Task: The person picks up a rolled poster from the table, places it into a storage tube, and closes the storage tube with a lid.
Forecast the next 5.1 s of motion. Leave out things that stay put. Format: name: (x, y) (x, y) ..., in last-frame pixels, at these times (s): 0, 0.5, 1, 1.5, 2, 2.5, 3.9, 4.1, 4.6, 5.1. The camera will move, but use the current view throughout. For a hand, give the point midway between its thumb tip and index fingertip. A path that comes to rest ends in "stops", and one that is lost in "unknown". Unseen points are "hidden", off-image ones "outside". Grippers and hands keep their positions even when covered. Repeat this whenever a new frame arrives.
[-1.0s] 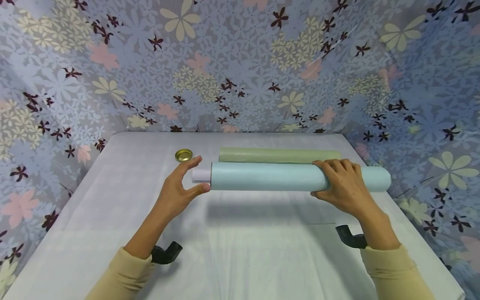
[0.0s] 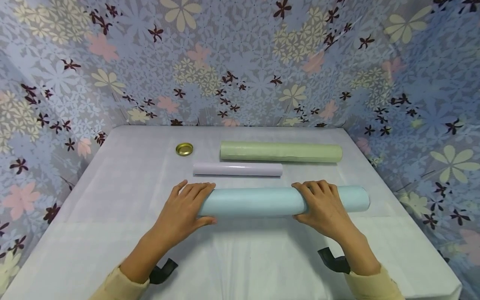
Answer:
light blue storage tube: (277, 202) (272, 223) (271, 231) (272, 233) (272, 233) (276, 235) stops
left hand: (222, 203) (219, 224) (218, 231) (219, 232) (219, 233) (219, 228) (221, 159) (223, 156) (229, 156) (232, 166)
right hand: (299, 200) (294, 222) (294, 229) (294, 231) (293, 232) (295, 228) (318, 147) (316, 144) (311, 141) (308, 146)

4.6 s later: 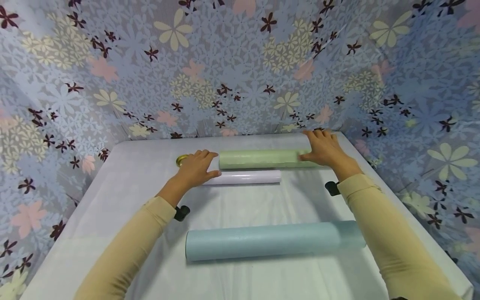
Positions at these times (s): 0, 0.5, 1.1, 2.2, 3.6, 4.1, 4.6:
light green storage tube: (280, 159) (280, 159) (280, 159) (280, 159) (288, 158) (297, 156) (305, 153)
rolled white poster: (236, 178) (236, 178) (237, 178) (237, 178) (228, 179) (221, 176) (211, 175)
left hand: (225, 164) (230, 174) (234, 177) (236, 180) (226, 180) (220, 177) (210, 175)
right hand: (306, 145) (304, 151) (300, 156) (294, 159) (303, 158) (312, 156) (319, 154)

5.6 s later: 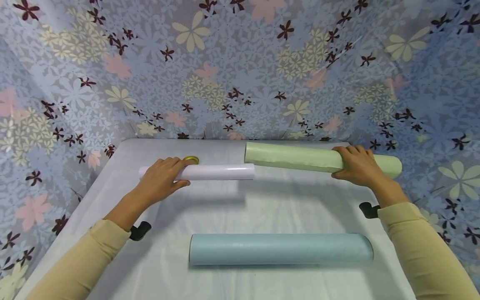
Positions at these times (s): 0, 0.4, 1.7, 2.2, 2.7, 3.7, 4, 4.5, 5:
light green storage tube: (322, 160) (327, 161) (329, 165) (327, 165) (321, 165) (311, 164) (308, 164) (303, 163) (302, 163)
rolled white poster: (197, 172) (189, 171) (184, 163) (190, 163) (198, 164) (219, 164) (224, 165) (221, 165) (219, 166)
left hand: (198, 174) (189, 173) (184, 165) (189, 166) (198, 167) (217, 166) (222, 166) (227, 167) (229, 167)
right hand: (337, 162) (342, 163) (347, 166) (344, 166) (338, 166) (329, 165) (327, 165) (322, 164) (322, 164)

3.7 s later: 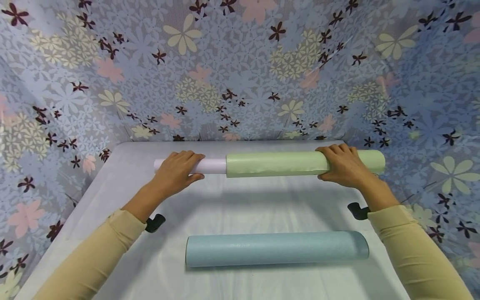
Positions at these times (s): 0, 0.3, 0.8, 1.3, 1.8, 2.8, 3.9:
left hand: (211, 168) (216, 168) (221, 169) (223, 169) (224, 167) (192, 165) (185, 169)

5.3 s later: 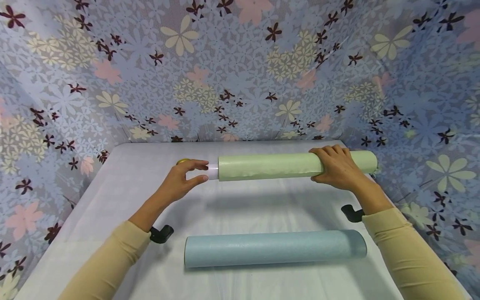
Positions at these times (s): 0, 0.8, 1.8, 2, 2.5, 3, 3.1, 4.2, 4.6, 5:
left hand: (215, 170) (227, 168) (195, 162) (193, 160) (194, 160) (194, 163) (194, 163) (194, 164) (188, 162) (187, 156)

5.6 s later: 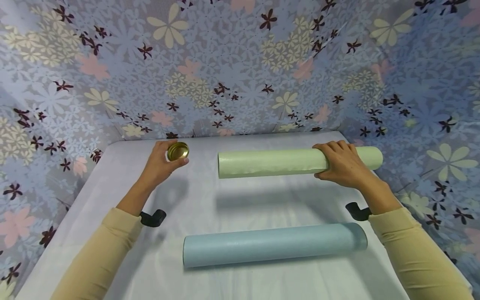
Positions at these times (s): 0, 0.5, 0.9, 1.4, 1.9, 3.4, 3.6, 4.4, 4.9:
round gold lid: (178, 152) (183, 153) (187, 157) (191, 158) (199, 160) (213, 164) (214, 164) (213, 168) (214, 170)
left hand: (190, 150) (194, 151) (198, 154) (202, 156) (210, 159) (221, 164) stops

